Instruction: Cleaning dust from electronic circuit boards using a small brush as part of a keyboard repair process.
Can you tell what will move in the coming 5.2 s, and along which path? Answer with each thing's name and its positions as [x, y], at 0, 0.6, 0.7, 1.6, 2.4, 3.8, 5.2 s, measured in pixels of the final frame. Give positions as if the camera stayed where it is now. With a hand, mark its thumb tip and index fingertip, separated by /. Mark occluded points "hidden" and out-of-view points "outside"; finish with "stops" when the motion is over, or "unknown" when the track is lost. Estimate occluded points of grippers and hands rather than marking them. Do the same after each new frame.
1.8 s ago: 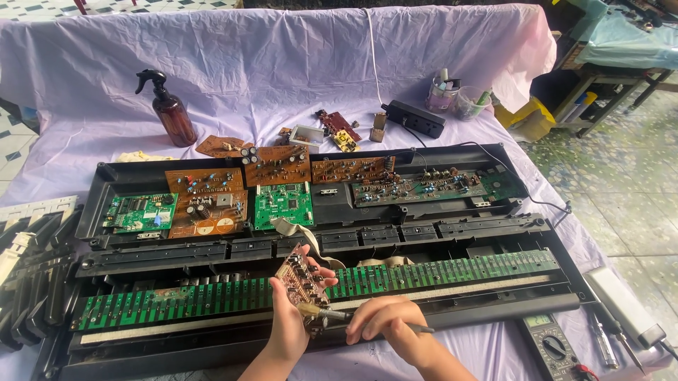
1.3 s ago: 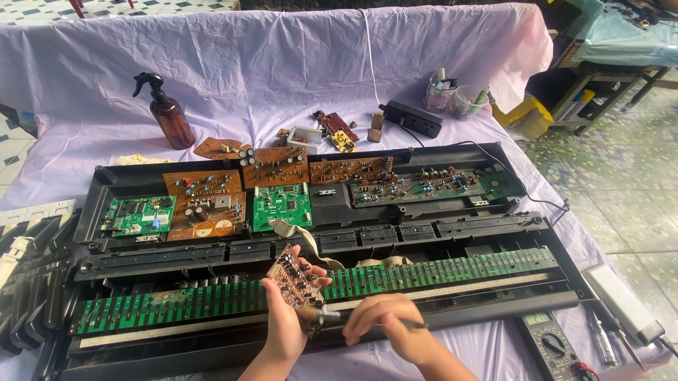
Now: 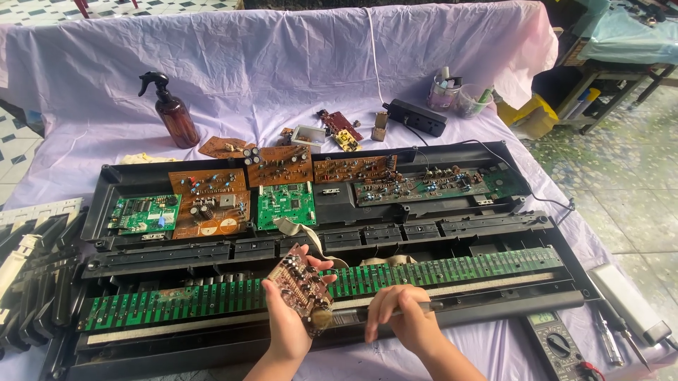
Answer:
small brown circuit board with green back: [299, 286] [281, 283] [280, 284] [268, 283] [269, 281] [276, 281] [300, 289]
small dark-handled brush: [358, 315] [355, 310] [354, 324] [342, 328] [338, 335] [343, 318] [361, 300]
left hand: [264, 280]/[307, 249] [235, 274]/[280, 246] [233, 275]/[280, 248] [217, 283]/[261, 249] [222, 285]/[262, 244] [231, 281]/[270, 246] [266, 284]/[303, 249]
right hand: [397, 294]/[384, 325] [387, 304]/[376, 331] [395, 307]/[386, 343] [377, 329]/[369, 356] [374, 326]/[362, 349] [383, 310]/[361, 339] [391, 297]/[367, 316]

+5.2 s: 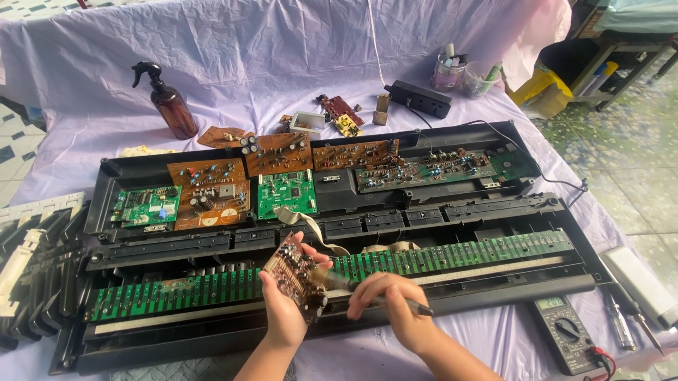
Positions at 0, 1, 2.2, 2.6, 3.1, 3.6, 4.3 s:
small brown circuit board with green back: [297, 277] [303, 268] [310, 284] [308, 283] [301, 284] [298, 286] [292, 281]
small dark-handled brush: [358, 289] [341, 277] [332, 294] [338, 312] [287, 272] [304, 281] [306, 257]
left hand: [261, 272]/[301, 236] [271, 241]/[318, 227] [282, 258]/[321, 238] [282, 258]/[325, 240] [269, 251]/[315, 235] [264, 260]/[320, 241] [254, 254]/[310, 234]
right hand: [389, 286]/[364, 305] [369, 303]/[348, 310] [372, 305]/[347, 329] [377, 305]/[370, 338] [275, 285]/[285, 299] [312, 317]/[304, 302] [311, 277]/[311, 288]

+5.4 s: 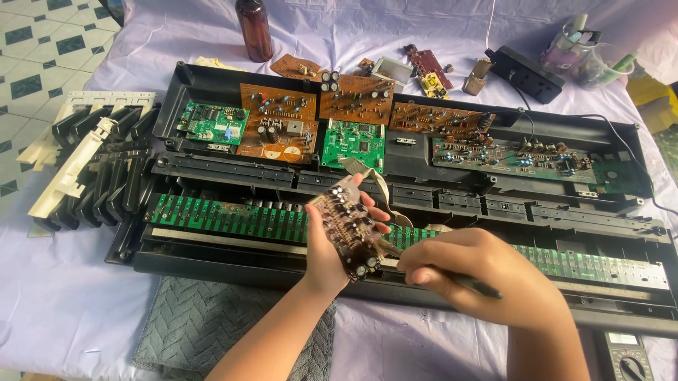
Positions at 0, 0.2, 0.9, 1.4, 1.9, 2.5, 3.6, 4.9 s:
small brown circuit board with green back: [346, 228] [331, 217] [324, 216] [342, 222] [337, 222] [338, 221] [368, 242] [358, 217]
small dark-handled brush: [418, 262] [402, 270] [379, 276] [402, 264] [389, 267] [409, 262] [406, 254] [409, 254]
left hand: [308, 205]/[358, 177] [283, 196]/[333, 171] [278, 195]/[327, 174] [291, 205]/[354, 177] [285, 204]/[347, 176] [288, 194]/[348, 176] [336, 209]/[396, 195] [310, 187]/[337, 159]
right hand: [419, 277]/[403, 274] [418, 300]/[398, 298] [363, 298]/[364, 302] [388, 270]/[383, 280] [393, 265]/[377, 287] [407, 268]/[401, 283] [415, 300]/[398, 289] [374, 259]/[370, 231]

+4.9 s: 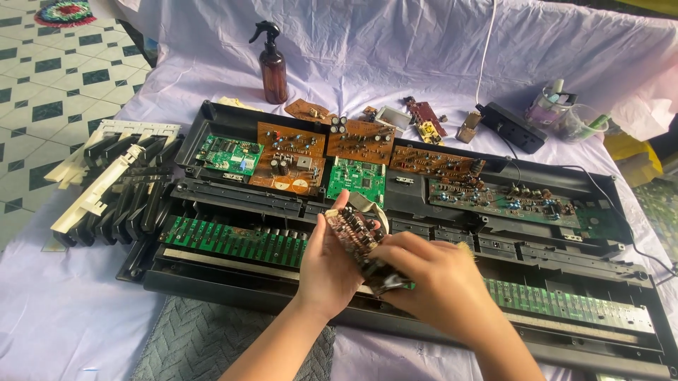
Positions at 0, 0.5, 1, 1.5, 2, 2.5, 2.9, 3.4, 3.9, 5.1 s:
small brown circuit board with green back: [362, 243] [357, 239] [317, 231] [367, 264] [359, 263] [353, 254] [347, 249] stops
small dark-handled brush: [408, 277] [399, 297] [418, 278] [474, 295] [414, 229] [389, 253] [410, 241] [419, 226] [401, 236] [390, 254]
left hand: [320, 215]/[345, 192] [322, 253]/[341, 195] [262, 212]/[319, 189] [336, 226]/[385, 217] [329, 227]/[384, 242] [334, 225]/[370, 231] [337, 223]/[364, 212] [334, 223]/[362, 209] [320, 218]/[361, 214] [312, 219]/[359, 221]
right hand: [377, 282]/[374, 255] [390, 237]/[393, 260] [409, 236]/[408, 217] [515, 300]/[483, 283] [454, 229]/[441, 232] [414, 268]/[400, 267] [428, 250]/[416, 246] [431, 242]/[416, 225] [421, 254]/[401, 237] [410, 264]/[400, 234]

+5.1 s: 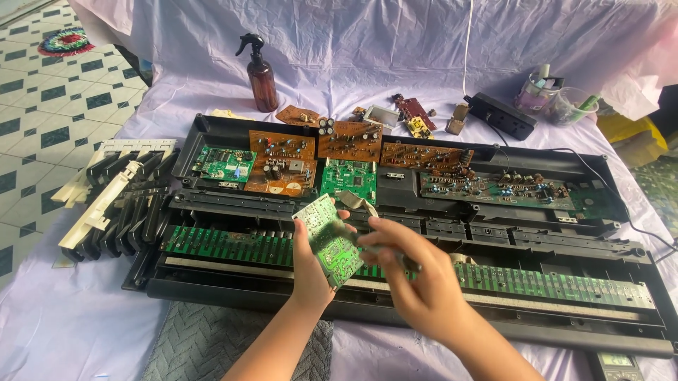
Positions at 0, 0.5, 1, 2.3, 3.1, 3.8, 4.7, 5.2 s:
small brown circuit board with green back: [329, 241] [322, 238] [318, 236] [316, 236] [322, 238] [335, 245] [342, 246] [334, 242]
small dark-handled brush: [366, 243] [353, 267] [356, 259] [361, 279] [360, 280] [360, 257] [380, 228] [376, 240]
left hand: [297, 218]/[344, 216] [289, 220]/[325, 203] [286, 218]/[320, 202] [282, 216]/[317, 205] [291, 216]/[325, 204] [311, 218]/[356, 224] [308, 228]/[356, 226] [303, 228]/[340, 204]
right hand: [385, 252]/[373, 224] [376, 267]/[358, 244] [374, 264]/[350, 256] [354, 286]/[334, 276] [366, 278]/[344, 281] [381, 262]/[359, 272] [397, 239]/[373, 239] [405, 248]/[381, 246]

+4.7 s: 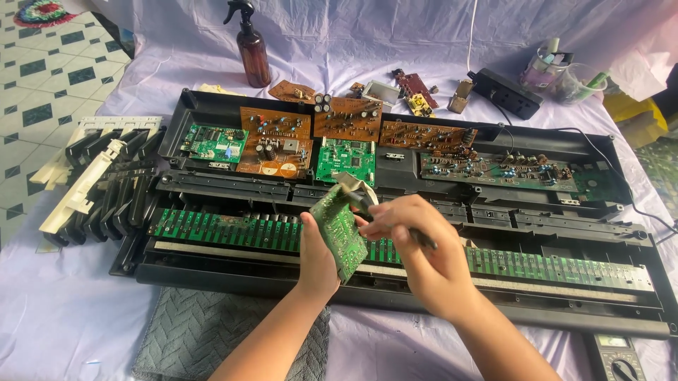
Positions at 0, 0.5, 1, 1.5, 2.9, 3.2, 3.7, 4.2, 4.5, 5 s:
small brown circuit board with green back: [339, 232] [331, 229] [324, 226] [313, 223] [339, 236] [345, 243] [340, 241] [341, 241] [342, 245] [353, 252]
small dark-handled brush: [381, 215] [377, 229] [368, 257] [367, 244] [365, 269] [379, 291] [414, 324] [414, 286] [394, 255] [395, 226]
left hand: [303, 214]/[354, 211] [297, 214]/[337, 187] [291, 207]/[328, 188] [270, 206]/[313, 183] [305, 199]/[360, 199] [316, 198]/[376, 210] [308, 197]/[361, 198] [305, 197]/[361, 203] [309, 202]/[358, 207] [318, 204]/[353, 208]
right hand: [400, 228]/[373, 227] [409, 238]/[383, 235] [393, 258]/[361, 253] [379, 247]/[359, 249] [373, 303]/[354, 305] [400, 326]/[370, 319] [416, 349]/[387, 336] [418, 304]/[388, 296] [400, 290]/[376, 272] [397, 264]/[380, 265]

